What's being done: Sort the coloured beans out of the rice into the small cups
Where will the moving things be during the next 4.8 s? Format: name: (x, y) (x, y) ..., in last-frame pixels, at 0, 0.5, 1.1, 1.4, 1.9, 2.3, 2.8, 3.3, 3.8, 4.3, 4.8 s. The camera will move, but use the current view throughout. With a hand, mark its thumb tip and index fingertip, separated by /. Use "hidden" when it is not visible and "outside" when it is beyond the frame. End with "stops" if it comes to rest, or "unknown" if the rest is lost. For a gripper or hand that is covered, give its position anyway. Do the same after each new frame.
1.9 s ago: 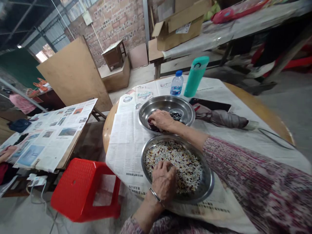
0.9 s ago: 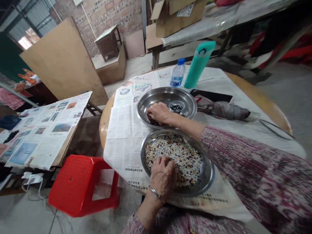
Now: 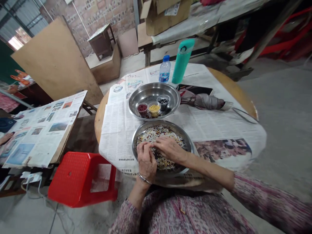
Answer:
left hand: (148, 151)/(154, 147) (155, 152)/(149, 139) (154, 141)/(151, 132) (154, 143)/(156, 137) (155, 164)/(153, 151) (157, 157)/(159, 146) (153, 151)/(155, 143) (159, 154)/(160, 142) (155, 149)/(160, 141) (162, 166)/(162, 155) (157, 148)/(159, 139)
right hand: (157, 148)/(154, 149) (162, 144)/(161, 137) (163, 135)/(157, 131) (161, 139)/(157, 139) (175, 157)/(167, 150) (167, 155)/(159, 148) (169, 143)/(164, 141) (165, 149)/(159, 144) (166, 146)/(159, 144) (170, 161)/(163, 155) (160, 143)/(155, 141)

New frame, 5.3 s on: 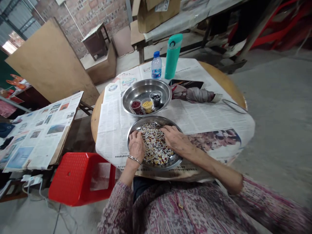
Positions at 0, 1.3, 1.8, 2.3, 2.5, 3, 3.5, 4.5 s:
left hand: (141, 140)/(143, 133) (149, 137)/(153, 132) (143, 142)/(146, 135) (149, 138)/(153, 133) (146, 137)/(150, 129) (143, 138)/(146, 131) (147, 139)/(151, 135) (151, 140)/(153, 133)
right hand: (166, 135)/(159, 132) (156, 136)/(150, 137) (163, 135)/(157, 132) (155, 135)/(147, 136) (154, 133)/(146, 133) (153, 132)/(146, 131) (157, 135)/(150, 136) (159, 135)/(151, 137)

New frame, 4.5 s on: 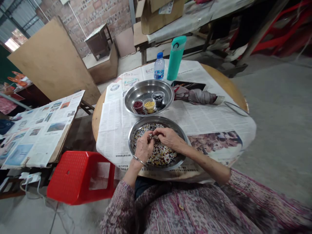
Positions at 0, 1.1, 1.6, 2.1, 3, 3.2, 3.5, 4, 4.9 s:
left hand: (152, 140)/(155, 133) (152, 141)/(156, 134) (164, 152)/(162, 143) (154, 145)/(160, 143) (149, 143)/(153, 144) (153, 149)/(147, 136) (149, 148)/(152, 140) (159, 140)/(164, 132) (153, 140)/(151, 139)
right hand: (160, 135)/(152, 136) (160, 139)/(151, 139) (161, 138)/(154, 138) (164, 142)/(157, 141) (160, 138)/(156, 135) (162, 141)/(159, 137) (158, 146)/(153, 143) (170, 137)/(162, 133) (171, 137)/(165, 138)

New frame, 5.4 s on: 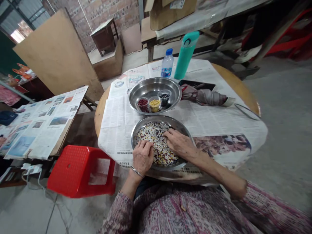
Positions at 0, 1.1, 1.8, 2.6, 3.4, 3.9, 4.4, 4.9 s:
left hand: (151, 147)/(154, 147) (150, 147)/(152, 150) (144, 149)/(152, 148) (147, 148)/(152, 149) (142, 150)/(148, 148) (143, 149)/(149, 149) (154, 155)/(154, 156) (154, 154)/(152, 161)
right hand: (169, 139)/(164, 138) (162, 141)/(159, 141) (152, 145)/(152, 143) (150, 156)/(144, 146) (151, 151)/(145, 147) (152, 155)/(151, 156) (157, 153)/(156, 154) (149, 150)/(148, 150)

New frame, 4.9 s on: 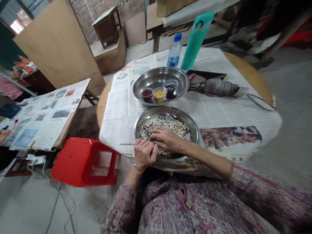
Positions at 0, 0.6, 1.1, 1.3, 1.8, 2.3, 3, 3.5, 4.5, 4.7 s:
right hand: (152, 141)/(151, 141) (151, 136)/(150, 131) (150, 141)/(144, 140) (145, 140)/(142, 139) (149, 128)/(147, 128) (153, 129)/(153, 129) (157, 124)/(151, 121) (148, 138)/(145, 139) (157, 120)/(154, 120) (165, 124)/(163, 124)

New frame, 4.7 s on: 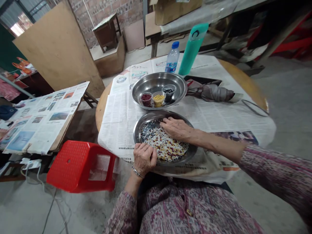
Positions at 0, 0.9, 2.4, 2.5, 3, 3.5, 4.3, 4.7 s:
left hand: (155, 148)/(153, 157) (156, 149)/(154, 156) (153, 140)/(158, 135) (155, 139)/(159, 133) (175, 156)/(178, 149) (161, 140)/(167, 137) (157, 140)/(163, 138) (167, 146)/(169, 143)
right hand: (165, 128)/(162, 128) (157, 153)/(153, 147) (163, 138)/(156, 135) (165, 136)/(158, 133) (177, 135)/(167, 134) (174, 136)/(167, 136) (171, 138)/(163, 134) (171, 138)/(164, 136)

